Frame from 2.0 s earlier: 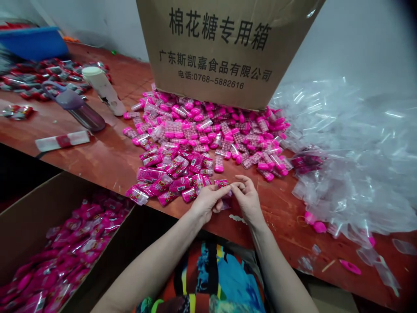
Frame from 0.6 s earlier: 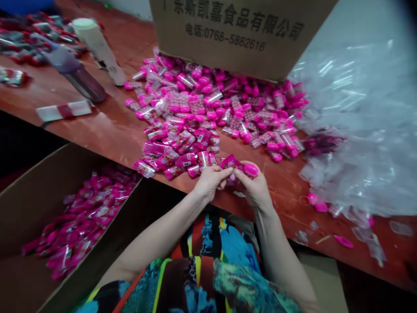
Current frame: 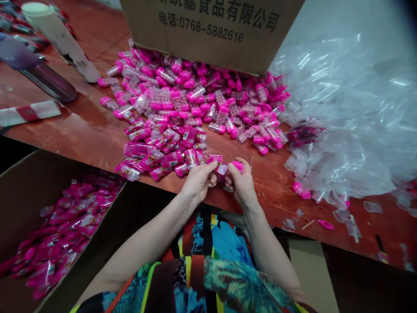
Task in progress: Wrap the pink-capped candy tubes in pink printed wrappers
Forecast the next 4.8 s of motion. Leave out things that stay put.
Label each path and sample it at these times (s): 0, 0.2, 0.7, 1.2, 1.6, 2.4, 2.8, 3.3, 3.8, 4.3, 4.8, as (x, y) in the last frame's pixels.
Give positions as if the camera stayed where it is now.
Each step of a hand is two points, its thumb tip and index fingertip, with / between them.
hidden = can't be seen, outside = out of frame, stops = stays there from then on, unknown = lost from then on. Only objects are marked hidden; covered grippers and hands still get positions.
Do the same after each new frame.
pink printed wrapper: (218, 164) (218, 163) (218, 161) (218, 160) (216, 161) (216, 158) (217, 162) (216, 161) (214, 165) (180, 175) hidden
pink-capped candy tube: (237, 169) (238, 175) (228, 174) (228, 177) (226, 175) (226, 172) (223, 171) (221, 171) (215, 168) (180, 175) hidden
bunch of wrapped candy tubes: (163, 151) (163, 151) (163, 151) (163, 151) (163, 151) (163, 151) (163, 151) (163, 151) (163, 151) (164, 153) (126, 158)
left hand: (221, 161)/(215, 172) (218, 158)/(214, 169) (229, 165)/(223, 181) (234, 169)/(225, 179) (230, 170)/(224, 181) (226, 165)/(223, 182) (225, 168)/(222, 182) (223, 166)/(218, 180) (219, 172)/(215, 185) (172, 181)/(147, 157) (130, 175)/(109, 163)
right hand: (230, 165)/(233, 161) (236, 168)/(235, 170) (227, 173)/(229, 163) (231, 177)/(227, 163) (221, 180)/(225, 164) (224, 179)/(227, 167) (228, 174)/(230, 163) (223, 178)/(229, 165) (216, 173)/(212, 169) (178, 178)/(185, 165) (134, 177)/(135, 161)

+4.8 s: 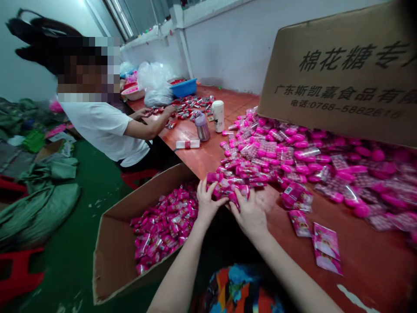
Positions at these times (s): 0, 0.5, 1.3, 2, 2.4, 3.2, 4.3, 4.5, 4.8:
bunch of wrapped candy tubes: (231, 184) (190, 199) (188, 198) (171, 216) stops
small bunch of wrapped candy tubes: (296, 202) (296, 202) (296, 202) (296, 202) (296, 202) (272, 195) (265, 193) (261, 189) (242, 182)
left hand: (226, 198)/(218, 183) (189, 191)/(184, 186) unknown
right hand: (232, 202)/(235, 189) (198, 207)/(191, 195) (195, 206)/(194, 191) (229, 194)/(225, 184) (239, 203)/(243, 187) (271, 205)/(269, 193) (265, 193)/(269, 185) (263, 190)/(265, 182) (237, 191)/(239, 180)

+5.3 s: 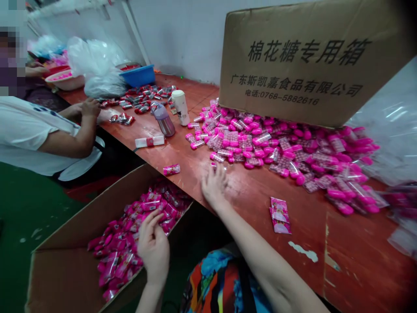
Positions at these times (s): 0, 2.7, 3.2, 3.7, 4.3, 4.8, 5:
left hand: (159, 223)/(166, 216) (169, 175)/(170, 177) (203, 128)/(197, 124) (218, 134)/(217, 136) (235, 146)/(232, 143) (268, 190)/(257, 167) (272, 179)/(261, 161)

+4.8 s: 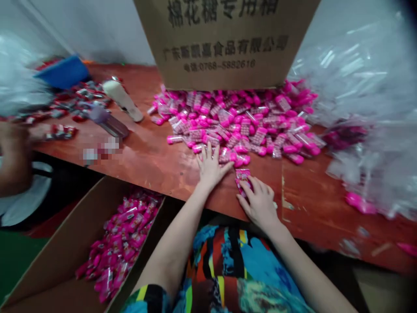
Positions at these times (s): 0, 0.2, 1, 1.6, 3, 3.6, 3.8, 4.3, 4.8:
pink printed wrapper: (243, 177) (243, 177) (238, 180) (241, 185) (237, 176) (228, 182) (224, 176) (227, 173) (229, 172)
pink-capped candy tube: hidden hidden hidden (239, 166) (239, 166) (239, 166) (241, 167) (257, 168) (242, 178)
left hand: (232, 166)/(219, 148) (234, 155)/(222, 140) (245, 193)/(248, 182) (237, 191)/(244, 185) (240, 178)/(236, 190) (230, 183)/(228, 192) (227, 178)/(224, 186) (229, 173)/(228, 179) (231, 173)/(233, 182)
right hand: (240, 195)/(240, 183) (239, 196)/(241, 183) (253, 168)/(248, 162) (244, 164)/(239, 157) (241, 177)/(243, 168) (243, 177)/(238, 175) (244, 170)/(242, 166) (254, 170)/(254, 166) (243, 185)/(243, 180)

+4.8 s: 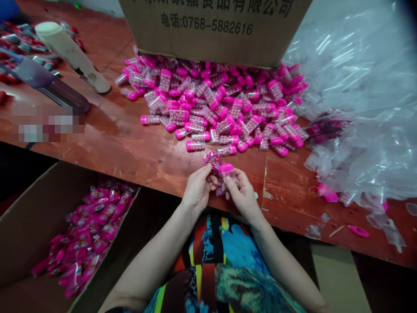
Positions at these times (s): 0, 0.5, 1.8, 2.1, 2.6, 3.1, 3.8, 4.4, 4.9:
pink printed wrapper: (212, 161) (215, 163) (216, 166) (217, 167) (213, 161) (212, 163) (219, 173) (201, 170) (138, 153)
pink-capped candy tube: (227, 173) (227, 176) (228, 180) (227, 185) (225, 178) (223, 179) (219, 176) (202, 171) (138, 154)
left hand: (214, 163)/(215, 172) (217, 166)/(217, 175) (219, 164)/(222, 179) (224, 168)/(225, 184) (223, 166)/(224, 181) (224, 168)/(225, 180) (226, 177)/(226, 189) (203, 172)/(204, 185) (157, 159)/(152, 157)
right hand: (226, 176)/(226, 171) (226, 180)/(231, 163) (227, 182)/(230, 165) (227, 183)/(227, 166) (229, 184)/(230, 167) (227, 184)/(227, 169) (225, 183)/(228, 167) (216, 177)/(215, 166) (223, 152)/(224, 150)

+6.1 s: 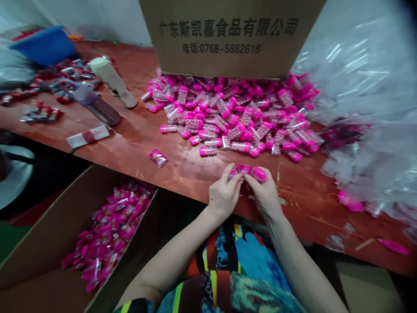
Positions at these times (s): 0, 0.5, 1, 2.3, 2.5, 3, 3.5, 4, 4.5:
pink printed wrapper: (242, 171) (237, 172) (237, 174) (236, 171) (237, 170) (236, 170) (231, 169) (235, 173) (233, 175)
pink-capped candy tube: (259, 176) (258, 175) (257, 174) (248, 183) (247, 184) (245, 183) (242, 180) (243, 182) (235, 178)
left hand: (241, 182)/(242, 173) (243, 177)/(237, 185) (239, 171)/(233, 182) (248, 177)/(249, 188) (247, 177)/(248, 187) (247, 178)/(246, 184) (243, 174)/(243, 187) (246, 180)/(247, 193) (244, 180)/(242, 199)
right hand: (245, 174)/(253, 171) (243, 176)/(249, 169) (252, 173)/(257, 170) (245, 185)/(247, 174) (242, 187)/(247, 176) (240, 188)/(247, 176) (242, 187)/(247, 177) (243, 188)/(248, 172) (243, 179)/(241, 170)

